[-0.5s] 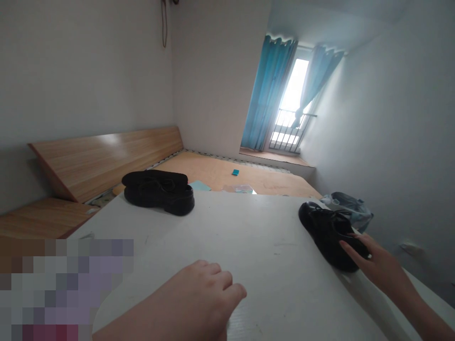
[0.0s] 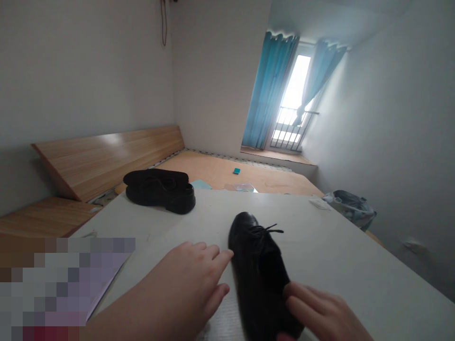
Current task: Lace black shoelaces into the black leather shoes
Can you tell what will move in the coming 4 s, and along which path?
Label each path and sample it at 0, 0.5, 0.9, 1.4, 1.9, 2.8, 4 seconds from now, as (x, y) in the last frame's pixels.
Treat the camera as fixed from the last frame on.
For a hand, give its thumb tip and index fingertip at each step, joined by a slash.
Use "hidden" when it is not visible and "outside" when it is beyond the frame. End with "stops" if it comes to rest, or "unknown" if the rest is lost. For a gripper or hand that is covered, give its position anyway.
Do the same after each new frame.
black leather shoe: (260, 275) (224, 292) (225, 285) (227, 288) (219, 288) (225, 292) (213, 290)
black shoelace: (262, 234) (233, 263) (234, 266) (238, 262) (231, 251) (229, 256) (215, 271)
left hand: (222, 282)/(231, 265) (220, 307)/(221, 280) (228, 301)/(217, 286) (218, 280)/(208, 295) (217, 209)/(219, 240) (216, 286)/(224, 291) (198, 259)/(204, 269)

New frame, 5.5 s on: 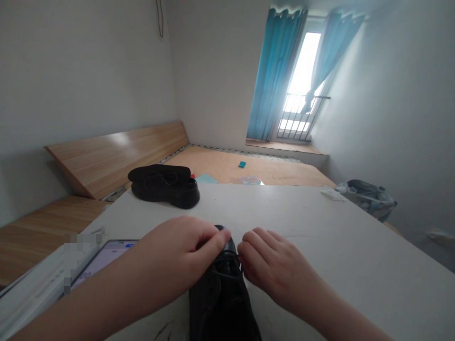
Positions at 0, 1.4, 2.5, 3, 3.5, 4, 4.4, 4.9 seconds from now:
black shoelace: (227, 267) (227, 282) (230, 267) (229, 245) (241, 217) (234, 264) (227, 194) (232, 222)
left hand: (230, 235)/(199, 265) (228, 274)/(211, 273) (232, 231)/(218, 264) (218, 254)/(209, 268) (213, 257)/(203, 268) (229, 256)/(221, 259) (221, 214)/(232, 191) (202, 235)/(196, 248)
right hand: (242, 256)/(241, 263) (244, 311)/(243, 317) (238, 222)/(229, 225) (237, 228)/(251, 242) (258, 195)/(256, 215) (235, 287)/(245, 300) (232, 228)/(248, 252) (249, 233)/(263, 241)

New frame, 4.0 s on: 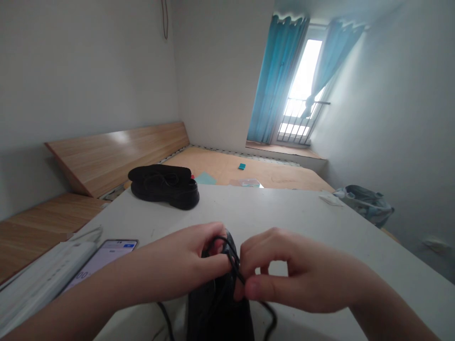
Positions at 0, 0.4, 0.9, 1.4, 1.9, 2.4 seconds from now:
black leather shoe: (219, 298) (220, 291) (220, 291) (220, 291) (220, 291) (231, 287)
black shoelace: (236, 267) (230, 197) (233, 225) (226, 197) (232, 216) (255, 215)
left hand: (230, 259)/(222, 262) (225, 217)/(235, 195) (203, 237)/(196, 250) (219, 201)/(210, 218) (236, 233)/(234, 246) (232, 291)/(236, 267)
right hand: (238, 290)/(246, 303) (234, 230)/(249, 255) (250, 236)/(263, 244) (244, 209)/(261, 220) (215, 273)/(220, 256) (256, 214)/(256, 220)

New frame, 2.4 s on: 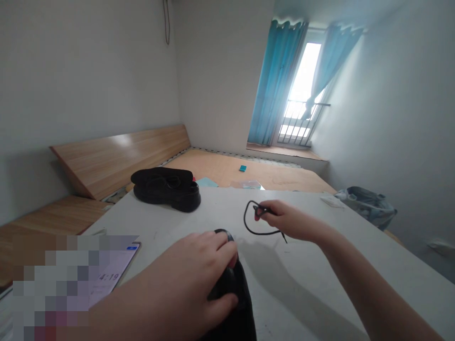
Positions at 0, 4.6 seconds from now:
black leather shoe: (233, 289) (206, 334)
black shoelace: (256, 218) (261, 251)
left hand: (234, 293)/(237, 270) (221, 313)/(222, 323)
right hand: (257, 217)/(257, 223) (259, 315)/(244, 329)

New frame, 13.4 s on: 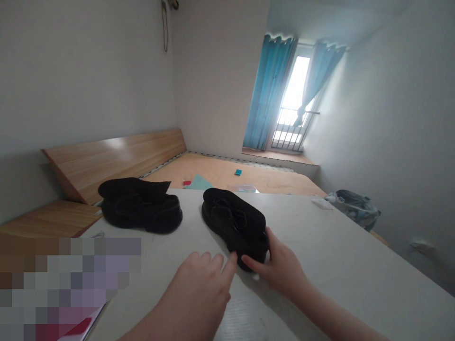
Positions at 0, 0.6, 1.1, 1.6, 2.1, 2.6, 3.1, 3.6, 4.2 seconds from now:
black leather shoe: (233, 237) (215, 297) (208, 300) (206, 300) (210, 298) (229, 287) (243, 299) (239, 300) (244, 304)
black shoelace: (229, 214) (226, 272) (220, 272) (245, 210) (269, 255) (278, 260) stops
black insole: (236, 208) (234, 280) (234, 280) (234, 280) (234, 280) (250, 245) (245, 235) (248, 254) (253, 261)
left hand: (222, 288)/(233, 261) (206, 250)/(210, 253) (198, 252)/(203, 254) (202, 252)/(209, 254) (206, 263)/(220, 254) (212, 255)/(215, 248) (229, 280)/(228, 261) (223, 247)/(219, 264) (213, 257)/(224, 269)
right hand: (247, 255)/(256, 231) (273, 326)/(266, 329) (205, 287)/(214, 247) (252, 197)/(243, 203) (255, 241)/(263, 243) (241, 211)/(241, 221) (229, 232)/(231, 227) (229, 246)/(230, 244) (240, 262)/(229, 254)

